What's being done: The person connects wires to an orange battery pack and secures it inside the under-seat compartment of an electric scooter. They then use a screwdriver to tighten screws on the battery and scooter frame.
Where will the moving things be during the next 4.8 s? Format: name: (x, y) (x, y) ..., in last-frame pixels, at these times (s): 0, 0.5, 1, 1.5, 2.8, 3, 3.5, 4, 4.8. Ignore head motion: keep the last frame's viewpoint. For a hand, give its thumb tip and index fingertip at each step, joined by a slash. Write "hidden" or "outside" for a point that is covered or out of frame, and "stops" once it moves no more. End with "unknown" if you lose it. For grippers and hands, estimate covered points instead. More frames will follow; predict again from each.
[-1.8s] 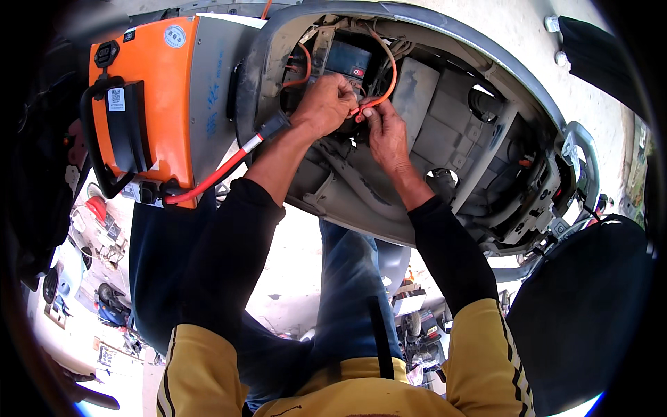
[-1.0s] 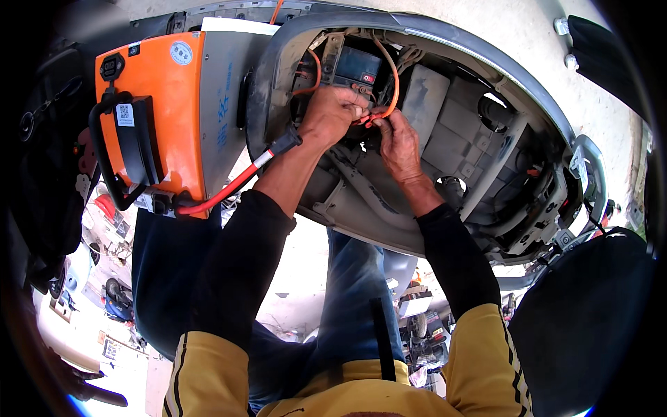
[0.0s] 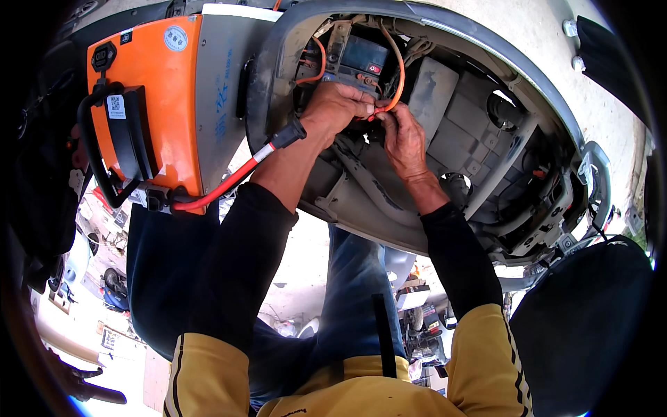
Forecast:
long orange cable with red terminal end: (402, 71) (411, 69) (418, 70) (417, 72) (422, 76) (420, 73) (414, 72) (405, 74) (400, 75)

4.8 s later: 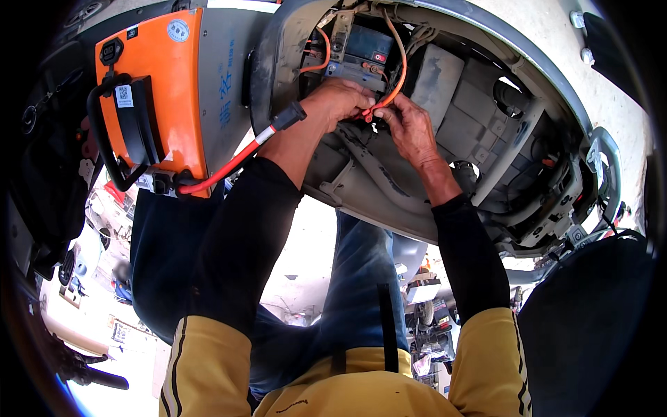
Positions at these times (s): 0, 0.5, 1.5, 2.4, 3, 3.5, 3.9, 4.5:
right hand: (379, 110)/(382, 102) (378, 104)/(379, 92) (376, 107)/(377, 95) (380, 99)/(378, 97) (409, 142)/(407, 139) (377, 100)/(378, 101) stops

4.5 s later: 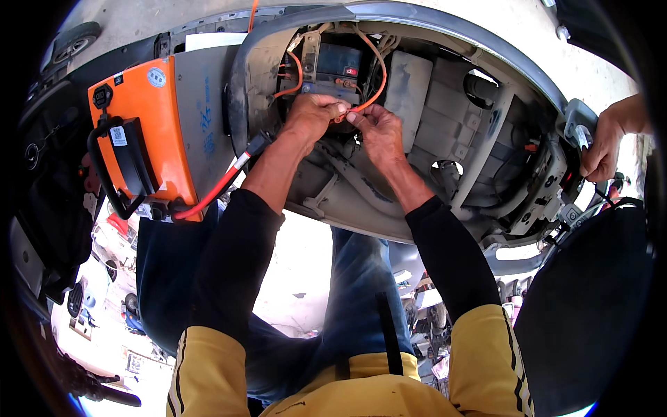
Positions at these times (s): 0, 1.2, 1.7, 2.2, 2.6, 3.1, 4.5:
long orange cable with red terminal end: (384, 71) (370, 73) stops

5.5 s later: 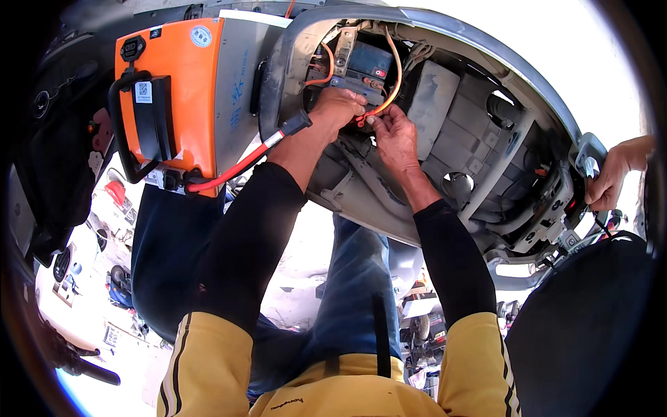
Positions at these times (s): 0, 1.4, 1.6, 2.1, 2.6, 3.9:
long orange cable with red terminal end: (399, 73) (412, 73) (413, 73) (409, 81) (414, 86) (400, 70)
left hand: (363, 106)/(365, 102) (368, 113)/(368, 108) (366, 112)/(367, 109) (366, 118)/(367, 115) (359, 114)/(363, 100) (344, 172)/(345, 157)
right hand: (370, 117)/(375, 113) (385, 117)/(380, 120) (398, 117)/(386, 117) (439, 71)/(426, 69) (427, 188)/(425, 176) (423, 270)/(413, 254)

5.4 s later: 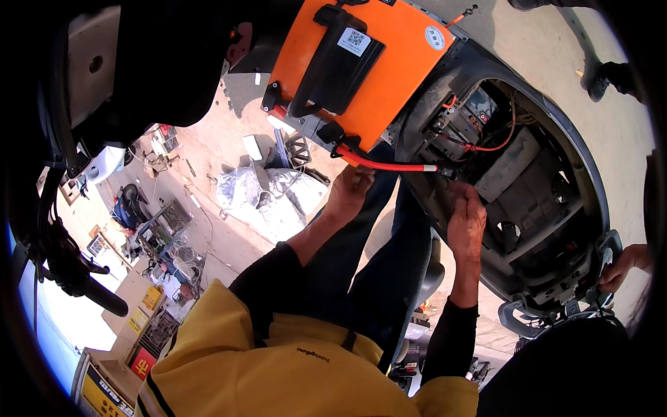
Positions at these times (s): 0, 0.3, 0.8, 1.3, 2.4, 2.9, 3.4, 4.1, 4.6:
black cable with ring terminal: hidden hidden (389, 157) (359, 151) (356, 170) (333, 161) (408, 92) (446, 75) (469, 83)
left hand: (370, 182)/(370, 172) (381, 139)/(378, 131) (384, 145)/(386, 146) (359, 165)/(364, 168) (345, 187)/(350, 178) (307, 182)/(317, 173) (403, 139)/(419, 101) (429, 103)/(429, 78) (444, 109)/(449, 92)
right hand: (462, 195)/(454, 186) (454, 191)/(449, 187) (450, 186)/(448, 184) (452, 185)/(452, 182) (364, 167)/(357, 170) (359, 182)/(359, 179) (369, 188)/(372, 180) (441, 202)/(437, 190) (494, 86)/(485, 96)

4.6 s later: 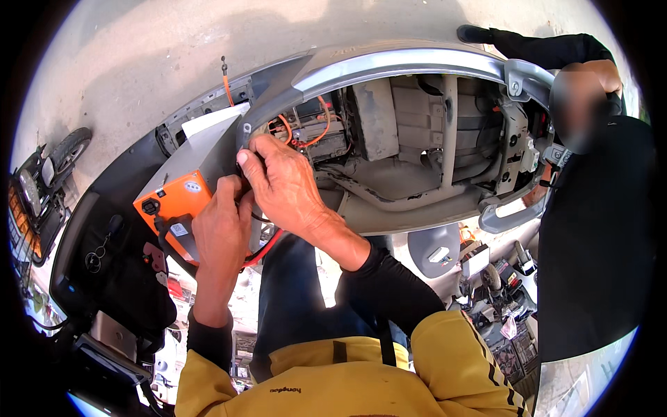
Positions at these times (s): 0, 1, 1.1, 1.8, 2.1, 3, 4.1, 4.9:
black cable with ring terminal: (240, 167) (222, 169) (226, 155) (249, 116) (245, 119) (243, 115) (230, 101) (227, 104)
short orange lead with black terminal end: (226, 83) (220, 79) (211, 82) (209, 99) (206, 103) stops
left hand: (251, 193)/(239, 187) (228, 89)/(230, 86) (221, 91)/(227, 87) (212, 97)/(220, 90) (211, 103)/(217, 98) (208, 105)/(213, 98) (212, 99)/(215, 94) (207, 89)/(214, 91)
right hand: (247, 155)/(257, 157) (192, 102)/(204, 99) (202, 86)/(216, 96) (224, 91)/(223, 96) (217, 98)/(219, 102) (223, 74)/(222, 81) (220, 86)/(221, 82) (216, 92)/(220, 87)

